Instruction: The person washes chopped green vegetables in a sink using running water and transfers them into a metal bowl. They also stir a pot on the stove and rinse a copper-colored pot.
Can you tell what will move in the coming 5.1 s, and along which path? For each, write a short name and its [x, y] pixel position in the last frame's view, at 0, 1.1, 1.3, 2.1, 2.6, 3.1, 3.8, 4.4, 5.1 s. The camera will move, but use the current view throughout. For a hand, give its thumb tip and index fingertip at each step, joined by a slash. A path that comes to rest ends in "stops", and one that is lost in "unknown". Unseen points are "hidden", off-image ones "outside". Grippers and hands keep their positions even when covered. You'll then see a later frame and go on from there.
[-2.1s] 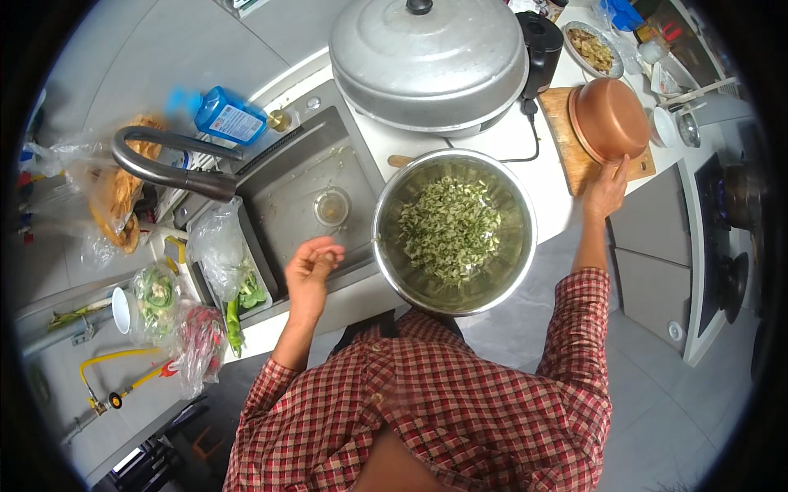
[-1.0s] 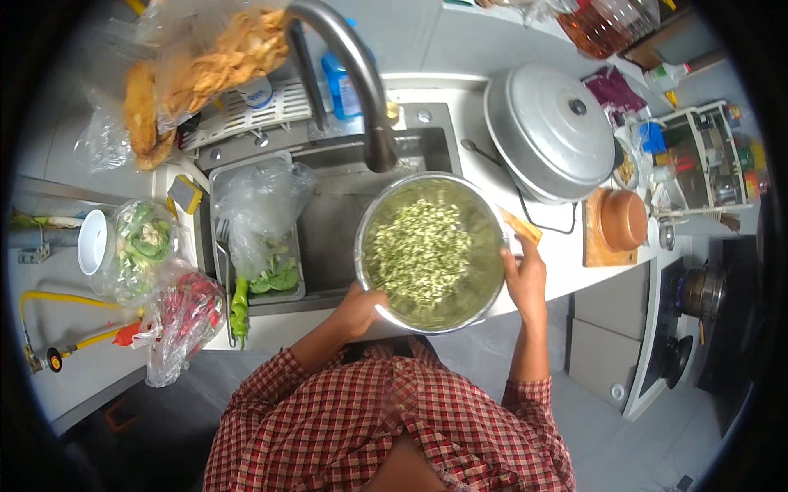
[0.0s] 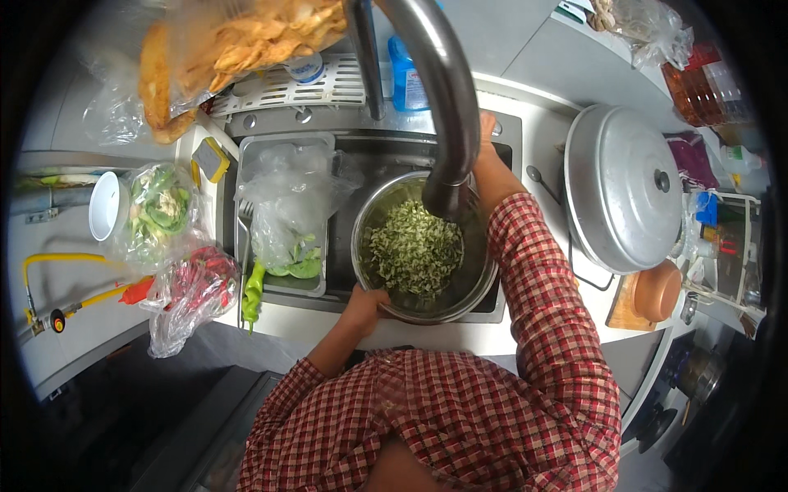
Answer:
large steel bowl: [424, 248] [448, 239] [446, 241] [442, 245] [444, 230] [449, 232] [445, 222] [447, 226] [438, 229]
chopped green vegetables: [415, 248] [439, 230] [427, 244] [440, 236] [450, 224] [455, 228] [436, 227] [441, 224] [432, 239]
left hand: [389, 294]/[381, 277] [407, 278]/[410, 261] [405, 280]/[405, 264] [397, 285]/[403, 258] [403, 270]/[405, 250] [400, 270]/[402, 252] [404, 263]/[402, 239] [407, 268]/[405, 251] [398, 276]/[397, 250]
right hand: [448, 110]/[459, 111] [419, 254]/[420, 252] [438, 243]/[444, 228] [404, 266]/[398, 256] [442, 250]/[447, 233] [422, 272]/[415, 265] [440, 265]/[428, 232] [418, 255]/[415, 222] [448, 242]/[455, 216]

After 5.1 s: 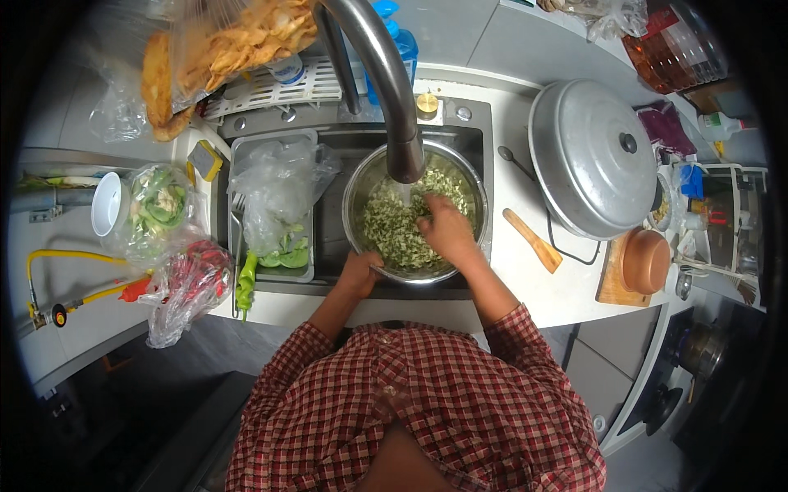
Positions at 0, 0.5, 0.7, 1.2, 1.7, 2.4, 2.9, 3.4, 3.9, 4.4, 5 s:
large steel bowl: [414, 212] [419, 215] [419, 215] [420, 209] [419, 210] [428, 221] [419, 213] [409, 206] [413, 218] [422, 221] [414, 216]
chopped green vegetables: [409, 221] [412, 227] [422, 218] [420, 210] [420, 209] [428, 224] [418, 213] [404, 209] [413, 215] [421, 217] [407, 223]
right hand: [424, 223]/[429, 198] [405, 185]/[413, 168] [380, 224]/[372, 207] [422, 266]/[408, 262] [403, 245]/[394, 239] [398, 205]/[396, 203] [434, 252]/[421, 249] [443, 207]/[444, 186] [412, 242]/[402, 216] [409, 248]/[390, 229] [412, 225]/[397, 204]

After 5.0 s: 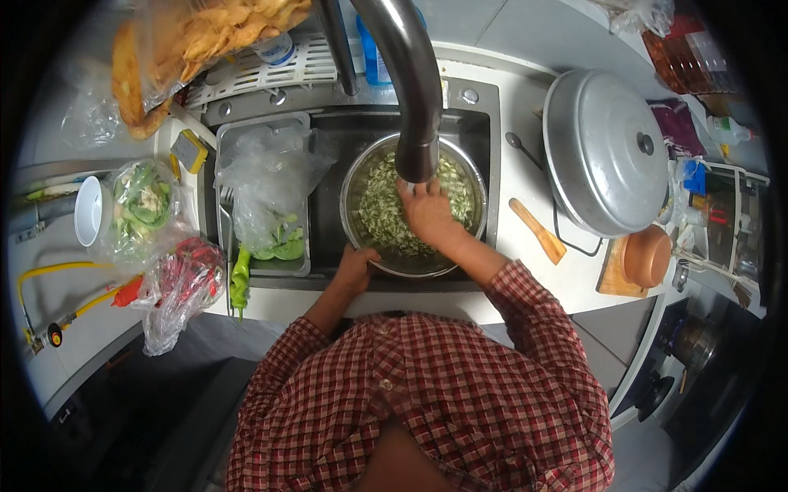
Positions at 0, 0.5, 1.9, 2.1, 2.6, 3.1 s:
right hand: [412, 213]/[396, 192] [393, 189]/[398, 170] [417, 242]/[408, 218] [417, 214]/[410, 200] [429, 247]/[425, 221] [449, 281]/[454, 279]

